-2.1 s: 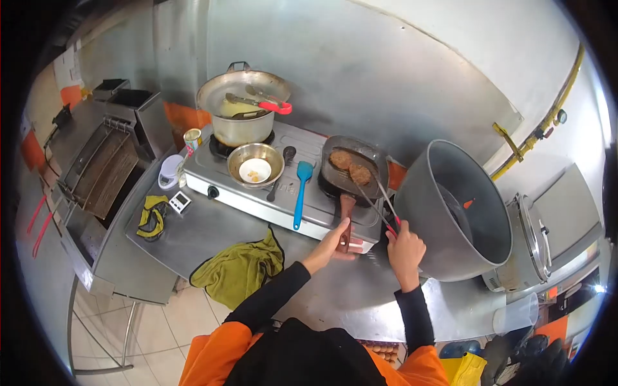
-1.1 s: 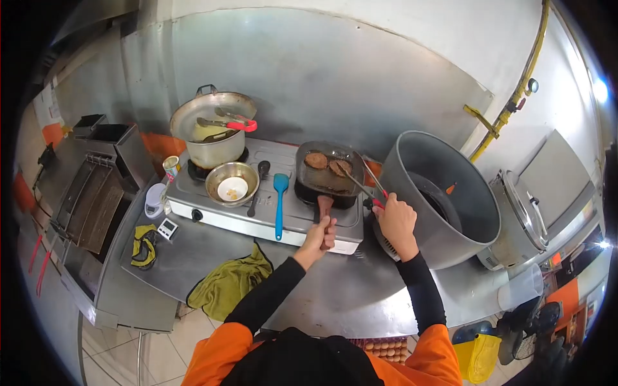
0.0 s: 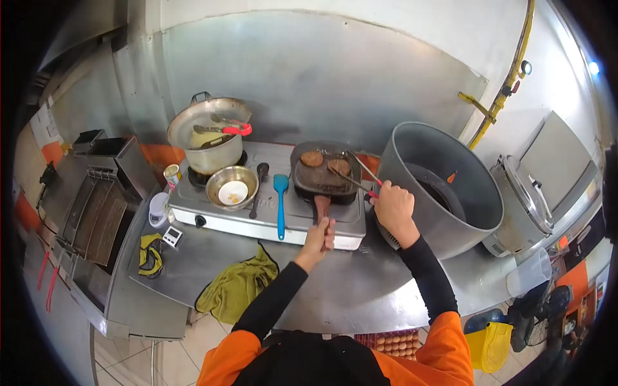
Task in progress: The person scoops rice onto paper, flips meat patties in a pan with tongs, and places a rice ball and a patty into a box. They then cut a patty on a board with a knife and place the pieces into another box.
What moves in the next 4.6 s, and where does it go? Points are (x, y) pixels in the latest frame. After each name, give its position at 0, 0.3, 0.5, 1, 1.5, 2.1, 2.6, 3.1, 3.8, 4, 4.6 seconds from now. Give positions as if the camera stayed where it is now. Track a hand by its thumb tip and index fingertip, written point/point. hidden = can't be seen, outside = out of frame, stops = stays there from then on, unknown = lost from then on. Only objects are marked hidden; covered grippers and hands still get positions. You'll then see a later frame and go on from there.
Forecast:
metal tongs with red handle: (361, 180) (362, 179) (362, 178) (357, 184) (357, 191) (354, 183) (356, 179) (328, 175) (347, 179) (334, 176) (334, 185)
round brown meat patty: (339, 167) (337, 166) (336, 169) (336, 166) (336, 169) (327, 162) (331, 159) (330, 175) stops
right hand: (376, 200)/(387, 195) (376, 200)/(389, 194) (377, 200)/(389, 194) (370, 206)/(381, 199) (377, 205)/(383, 202) (370, 203)/(377, 202) (374, 208)/(383, 202) (343, 190)/(349, 185) (361, 200)/(358, 208) (355, 199)/(363, 193) (352, 205)/(360, 191)

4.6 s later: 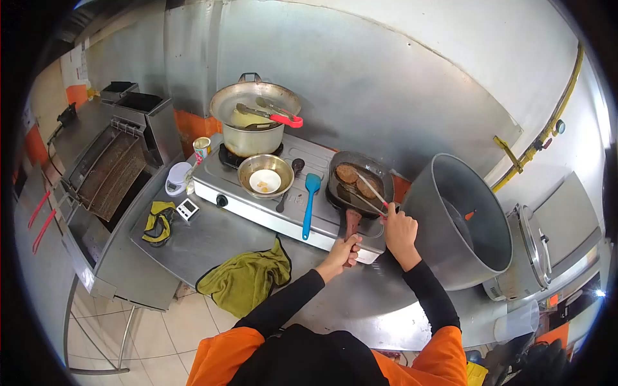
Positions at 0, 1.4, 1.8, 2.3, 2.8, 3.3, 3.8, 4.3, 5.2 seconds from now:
metal tongs with red handle: (370, 198) (391, 207) (391, 211) (390, 213) (387, 209) (393, 210) (379, 197) (365, 182) (376, 187)
round brown meat patty: (367, 187) (370, 192) (368, 195) (369, 194) (370, 194) (381, 185) (358, 173) (347, 162) (358, 168)
round brown meat patty: (347, 174) (367, 188) (366, 191) (370, 190) (370, 191) (378, 183) (360, 170) (347, 160) (362, 165)
left hand: (358, 235)/(360, 240) (359, 236)/(362, 240) (360, 235)/(362, 240) (360, 236)/(362, 241) (359, 234)/(363, 241) (346, 248)/(341, 258) (350, 245)/(349, 255) (369, 251)/(366, 256) (368, 252)/(365, 258)
right hand: (383, 221)/(393, 209) (408, 233)/(417, 230) (409, 237)/(418, 233) (408, 238)/(417, 232) (403, 232)/(414, 225) (403, 234)/(411, 236) (391, 222)/(396, 224) (373, 204)/(385, 204) (382, 201)/(385, 210)

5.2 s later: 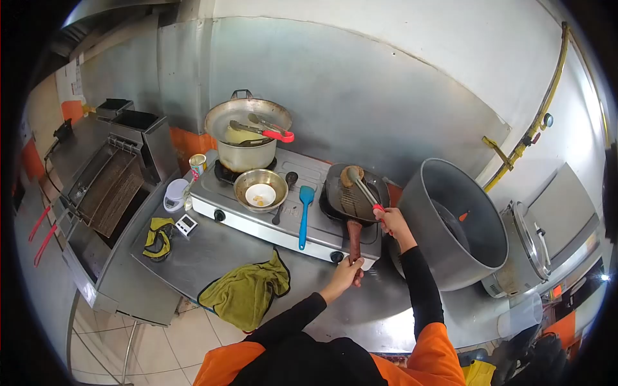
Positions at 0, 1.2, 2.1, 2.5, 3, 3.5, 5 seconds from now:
metal tongs with red handle: (368, 195) (393, 215) hidden hidden hidden hidden hidden
round brown meat patty: (350, 178) (388, 180) hidden hidden hidden hidden hidden
round brown meat patty: (352, 175) (390, 182) hidden hidden hidden hidden hidden
square grill pan with brown handle: (355, 194) (375, 202) hidden hidden hidden hidden hidden
left hand: (363, 258)/(361, 264) (306, 334)/(297, 340) outside outside unknown
right hand: (375, 209)/(378, 217) (387, 238)/(382, 240) unknown

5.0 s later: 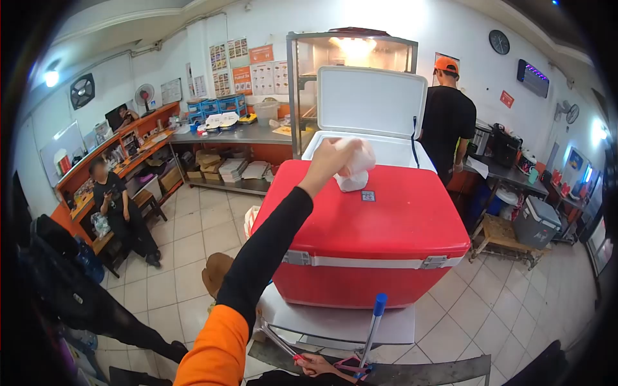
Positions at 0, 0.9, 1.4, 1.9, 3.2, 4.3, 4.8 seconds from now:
metal tongs with red handle: (282, 344) (272, 341) (204, 312) (170, 252) (235, 134) (250, 120) (279, 127)
round brown meat patty: hidden hidden (196, 296) (183, 237) (250, 131) (262, 118) (286, 128)
round brown meat patty: hidden hidden (195, 294) (183, 235) (250, 130) (262, 118) (286, 127)
paper-wrapped rice ball: (355, 156) (350, 184) (68, 222) (87, 231) (199, 121) (228, 125) (229, 125)
paper-wrapped rice ball: (352, 179) (349, 167) (104, 237) (107, 254) (204, 128) (213, 129) (213, 129)
left hand: (361, 146)/(343, 146) (342, 162)/(351, 161) (85, 234)/(88, 218) (88, 239)/(99, 239) (198, 120)/(201, 122) (230, 127)/(231, 124) (246, 119)/(245, 120)
right hand: (298, 359)/(295, 363) (285, 355)/(283, 359) (216, 330)/(218, 337) (170, 269)/(167, 273) (231, 139)/(229, 142) (244, 123)/(242, 126) (275, 130)/(278, 128)

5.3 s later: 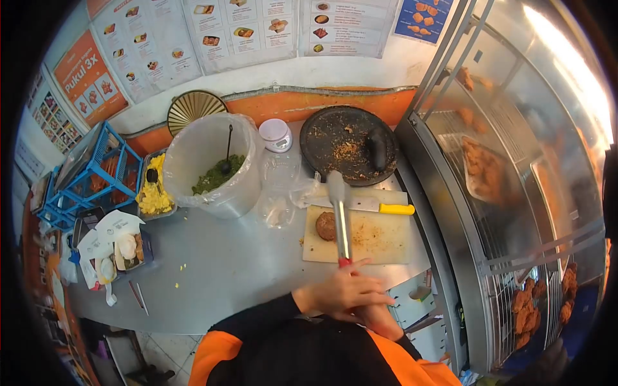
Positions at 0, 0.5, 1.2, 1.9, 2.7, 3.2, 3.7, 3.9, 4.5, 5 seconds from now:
metal tongs with red handle: (341, 227) (288, 213) (294, 224) (296, 219) (296, 225) (292, 235) (297, 239) (299, 241) (294, 254) (405, 330)
knife with yellow handle: (367, 206) (360, 204) (350, 221) (339, 222) (340, 230) (352, 239) (346, 241) (341, 239) (382, 222) (382, 215)
left hand: (367, 310)/(388, 292) (280, 223)/(275, 236) (286, 215)/(278, 234) (290, 215)/(285, 233) (287, 223)/(281, 238) (275, 234)/(271, 248) (278, 238)/(273, 252) (281, 244)/(277, 258) (268, 265)/(265, 276) (395, 359)/(385, 354)
right hand: (348, 301)/(340, 284) (399, 208)/(396, 196) (380, 232)/(394, 239) (366, 237)/(379, 241) (367, 248)/(381, 253) (380, 258)/(390, 264) (372, 258)/(388, 264) (369, 258)/(381, 264) (406, 244)/(418, 241) (351, 366)/(345, 367)

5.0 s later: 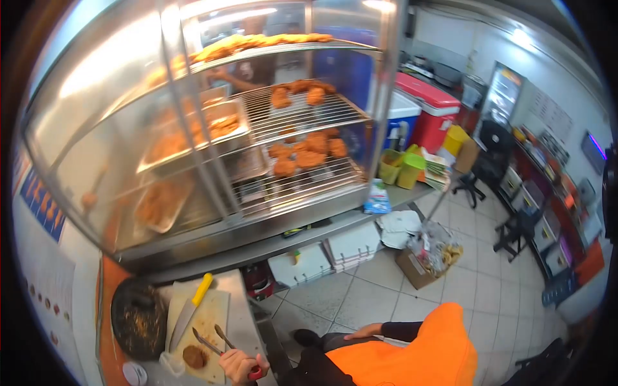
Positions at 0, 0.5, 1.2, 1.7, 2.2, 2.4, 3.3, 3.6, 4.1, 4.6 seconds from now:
metal tongs with red handle: (224, 350) (337, 279) (395, 238) (401, 357) outside outside (199, 336) (197, 336) (188, 330) (191, 334)
round brown meat patty: (195, 357) (195, 357) (195, 357) (195, 357) (195, 357) (195, 357) (195, 357) (195, 357) (180, 351) (179, 358)
round brown meat patty: (194, 356) (194, 356) (194, 356) (194, 356) (194, 356) (194, 356) (194, 356) (194, 356) (177, 351) (177, 358)
white paper food box with orange and green sides: hidden (441, 156) (444, 130) (395, 258) outside outside outside outside outside outside
left hand: (258, 357)/(255, 364) (349, 271)/(346, 288) (389, 226)/(393, 234) (383, 352)/(397, 354) outside outside outside outside outside outside
right hand: (342, 338)/(348, 339) (443, 170)/(447, 168) (460, 143)/(464, 140) (404, 239)/(405, 235) outside outside (213, 321)/(194, 316) (207, 320)/(187, 316) (199, 317)/(191, 313) (203, 323)/(204, 316)

